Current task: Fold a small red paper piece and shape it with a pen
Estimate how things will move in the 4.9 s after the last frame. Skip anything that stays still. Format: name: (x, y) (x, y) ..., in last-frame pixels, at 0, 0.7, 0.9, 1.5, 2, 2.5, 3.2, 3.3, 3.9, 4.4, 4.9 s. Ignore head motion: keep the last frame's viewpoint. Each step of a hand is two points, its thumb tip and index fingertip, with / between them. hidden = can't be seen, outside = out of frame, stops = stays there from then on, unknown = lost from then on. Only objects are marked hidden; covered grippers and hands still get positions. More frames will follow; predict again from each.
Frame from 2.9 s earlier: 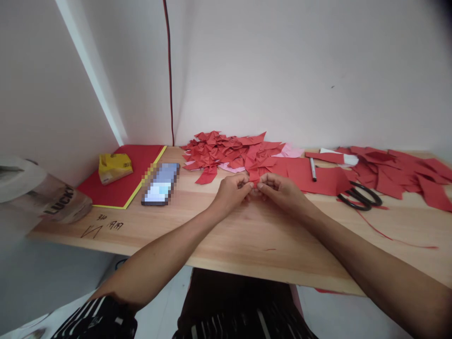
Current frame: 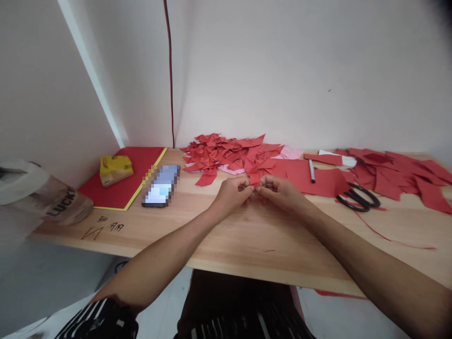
small red folded paper piece: (255, 184) (257, 181) (257, 180) (257, 178) (256, 177) (254, 175) (254, 176) (254, 176) (255, 174) (255, 177) (255, 178)
left hand: (252, 188)/(245, 194) (250, 186)/(250, 186) (250, 183)/(248, 177) (255, 185)/(243, 179) (249, 181)/(241, 176) (241, 177)/(236, 172) (238, 174)/(233, 170) (238, 174)/(233, 170) (244, 175)/(240, 171) (253, 184)/(251, 169) (255, 182)/(253, 178)
right hand: (253, 191)/(261, 192) (259, 182)/(262, 187) (260, 180)/(262, 183) (261, 178)/(261, 179) (261, 177)/(262, 179) (262, 176)/(264, 179) (264, 175)/(265, 178) (263, 175)/(265, 178) (264, 175)/(266, 178) (260, 179)/(261, 180) (257, 182)/(258, 183)

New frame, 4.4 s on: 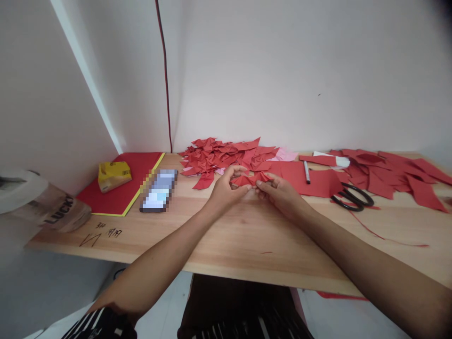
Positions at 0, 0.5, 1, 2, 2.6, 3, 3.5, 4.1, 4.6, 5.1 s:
left hand: (249, 186)/(246, 172) (251, 185)/(249, 180) (250, 182)/(247, 181) (259, 183)/(257, 174) (254, 179)/(252, 169) (255, 181)/(252, 171) (241, 182)/(241, 176) (237, 184)/(239, 178) (238, 186)/(241, 182) (240, 187)/(243, 183)

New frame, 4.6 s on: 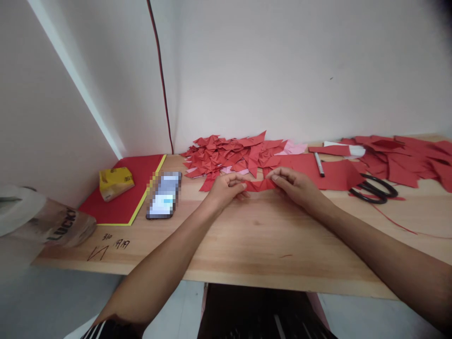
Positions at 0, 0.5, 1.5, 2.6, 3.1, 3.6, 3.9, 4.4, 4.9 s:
small red folded paper piece: (258, 186) (262, 188) (256, 192) (257, 197) (260, 197) (263, 198) (262, 197) (261, 200) (260, 200)
white pen with black end: (319, 164) (319, 164) (319, 164) hidden (318, 162) (356, 143) (320, 172) (310, 195) (308, 198)
left hand: (248, 186)/(251, 181) (250, 187)/(253, 182) (239, 191)/(244, 191) (238, 197)/(250, 194) (248, 195)/(251, 190) (260, 205)/(263, 190) (261, 201)/(258, 197) stops
right hand: (271, 176)/(269, 181) (272, 177)/(260, 179) (271, 187)/(267, 189) (289, 167)/(284, 171) (322, 156)/(312, 158) (335, 145)/(336, 143) (289, 166)/(282, 171) (274, 191)/(273, 195) (274, 196)/(277, 200)

